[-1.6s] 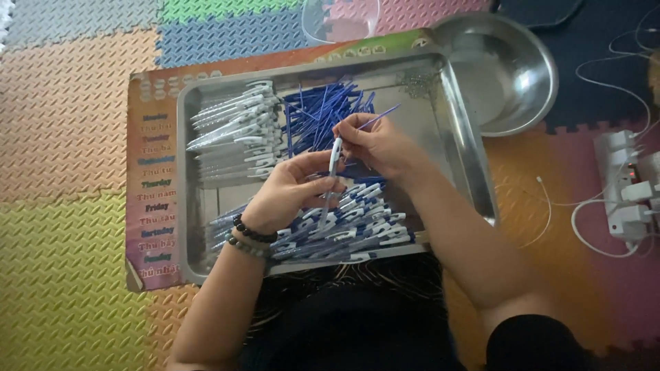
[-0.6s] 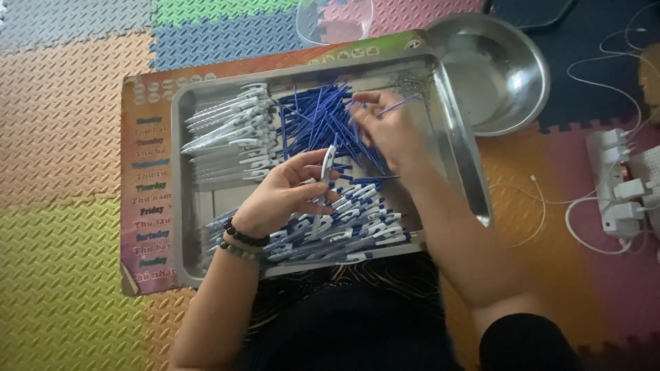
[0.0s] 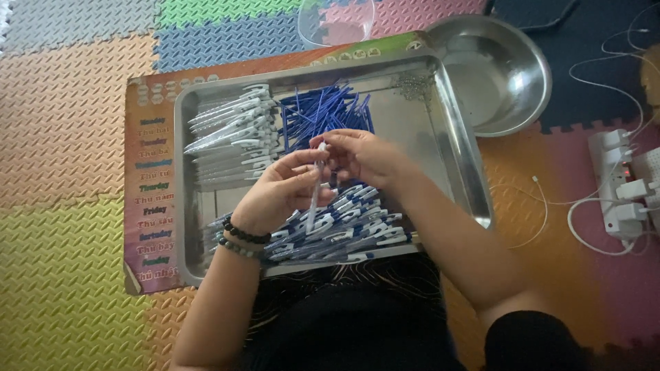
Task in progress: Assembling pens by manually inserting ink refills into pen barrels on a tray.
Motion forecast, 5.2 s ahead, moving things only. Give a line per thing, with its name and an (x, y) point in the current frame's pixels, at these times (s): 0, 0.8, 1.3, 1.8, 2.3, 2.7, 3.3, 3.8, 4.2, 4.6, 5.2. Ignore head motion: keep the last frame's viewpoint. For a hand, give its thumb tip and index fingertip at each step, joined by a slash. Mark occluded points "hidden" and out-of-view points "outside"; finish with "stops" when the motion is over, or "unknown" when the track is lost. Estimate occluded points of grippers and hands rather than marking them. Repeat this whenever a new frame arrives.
white and clear pen barrel: (316, 190) (255, 161) hidden hidden hidden hidden hidden hidden hidden hidden hidden
white and clear pen barrel: hidden hidden hidden hidden hidden hidden hidden hidden hidden (274, 137) (305, 152)
thin blue ink refill: hidden (366, 102) (443, 71) (454, 66) (443, 61) (376, 90) (378, 94) (379, 94) (378, 95) (378, 106) (353, 127)
left hand: (313, 173)/(322, 152) (256, 150)/(256, 116) (228, 171)/(236, 163) (234, 167)/(242, 163) (253, 168)/(249, 162) (310, 188)/(309, 184) (303, 195)/(303, 186) (308, 193)/(310, 185) (308, 197)/(307, 185) (298, 137)/(299, 122) (303, 151)/(303, 131)
right hand: (322, 134)/(315, 138) (369, 97)/(367, 100) (433, 69)/(435, 79) (443, 62)/(445, 63) (432, 58)/(432, 60) (375, 87)/(361, 98) (348, 108)/(352, 107) (349, 107)/(351, 108) (347, 107)/(351, 109) (348, 115)/(350, 112) (324, 139)/(329, 135)

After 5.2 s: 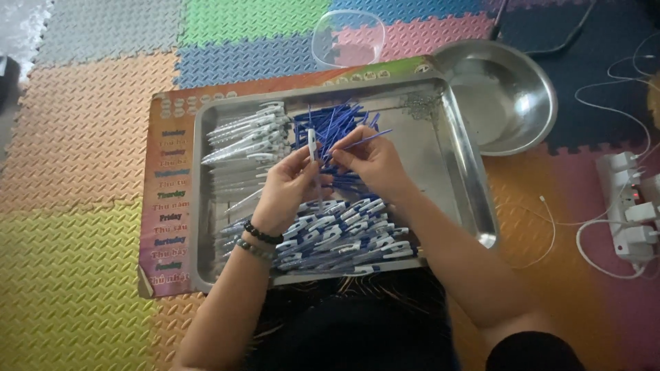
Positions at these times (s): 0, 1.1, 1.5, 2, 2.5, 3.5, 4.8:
white and clear pen barrel: (316, 165) (324, 170) (325, 171) (336, 180) (337, 182) (337, 183) (300, 186)
thin blue ink refill: (363, 141) (357, 147) (360, 156) (374, 134) (378, 134) (385, 128) hidden
left hand: (314, 164)/(314, 144) (321, 170)/(323, 146) (326, 171)/(325, 146) (334, 186)/(339, 163) (334, 191)/(342, 166) (333, 193)/(340, 169) (302, 167)/(310, 165)
right hand: (334, 153)/(339, 149) (328, 159)/(335, 153) (327, 159)/(332, 159) (339, 135)/(346, 147) (349, 135)/(343, 142) (350, 128)/(348, 134) (340, 143)/(327, 148)

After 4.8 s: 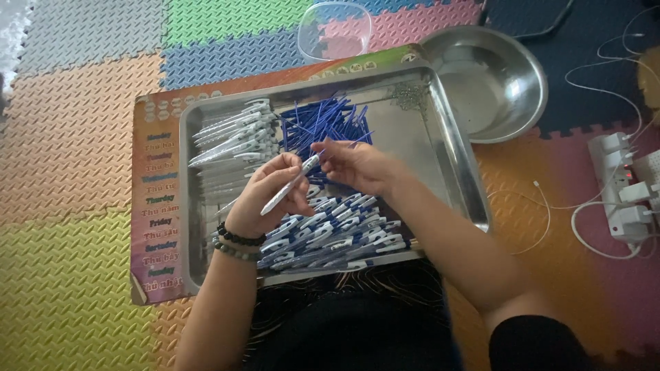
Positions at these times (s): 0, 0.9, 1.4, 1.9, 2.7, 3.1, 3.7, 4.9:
white and clear pen barrel: (290, 184) (237, 156) (240, 188) hidden hidden hidden hidden hidden
white and clear pen barrel: hidden hidden hidden hidden hidden hidden (231, 204) (312, 174)
thin blue ink refill: (326, 150) (430, 93) (437, 84) (407, 90) (384, 111) (383, 101) (371, 102) (345, 146)
left hand: (291, 166)/(299, 163) (240, 167)/(233, 141) (232, 200)/(240, 185) (244, 206)/(245, 200) (239, 202)/(243, 167) (244, 205)/(241, 196) (242, 211)/(245, 207) (315, 179)/(300, 144)
right hand: (329, 139)/(316, 146) (430, 75)/(421, 80) (448, 77)/(446, 79) (416, 78)/(414, 80) (364, 119)/(370, 110) (368, 106)/(375, 105) (348, 123)/(350, 123) (313, 162)/(319, 156)

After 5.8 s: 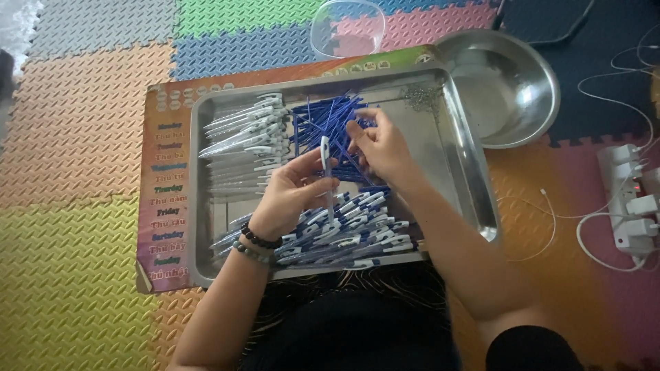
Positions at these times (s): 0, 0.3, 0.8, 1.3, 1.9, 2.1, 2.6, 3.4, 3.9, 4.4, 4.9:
white and clear pen barrel: (328, 177) (336, 184) (339, 198) (334, 213) (327, 200) (317, 203) (292, 191) (245, 172) (240, 179) stops
white and clear pen barrel: hidden hidden hidden hidden hidden hidden hidden hidden (272, 206) (270, 191) (320, 167)
thin blue ink refill: hidden hidden hidden hidden (338, 152) (344, 147) (346, 145) (460, 81) (470, 77) (405, 89) (353, 126)
blue pen plunger: hidden (339, 146) (361, 137) (377, 121) hidden hidden hidden hidden hidden hidden hidden
left hand: (329, 183)/(323, 148) (337, 194)/(336, 159) (339, 206)/(346, 168) (336, 216)/(341, 160) (329, 200)/(329, 146) (322, 185)/(330, 155) (302, 168)/(312, 158) (243, 181)/(247, 163) (267, 209)/(272, 199) (270, 194)/(277, 186) (319, 168)/(320, 149)
right hand: (349, 121)/(357, 119) (338, 138)/(342, 151) (379, 103)/(368, 112) (390, 93)/(386, 103) (342, 132)/(338, 141) (355, 126)/(348, 136) (359, 127)/(354, 133) (453, 77)/(456, 78) (462, 73)/(467, 69) (389, 94)/(394, 90) (332, 143)/(342, 133)

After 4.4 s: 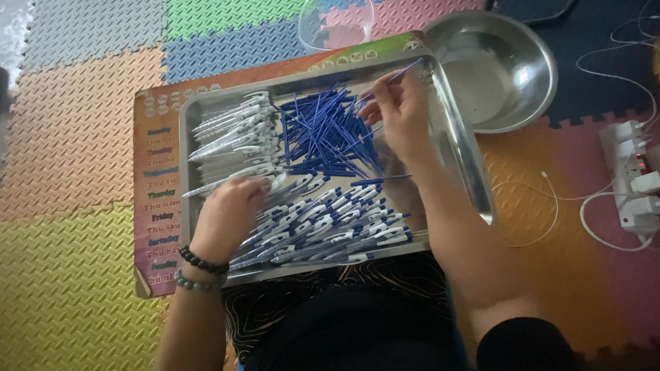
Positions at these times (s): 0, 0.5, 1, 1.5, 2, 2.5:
white and clear pen barrel: (262, 191) (311, 165) (312, 170) stops
thin blue ink refill: (392, 80) (342, 121) (343, 126) (341, 133) (336, 155) (335, 153)
left hand: (263, 193)/(269, 185) (311, 165)/(311, 146) stops
right hand: (377, 87)/(381, 82) (322, 139)/(331, 129) (315, 151)/(321, 139) (316, 156)/(319, 144) (315, 159)/(314, 154) (319, 158)/(315, 156)

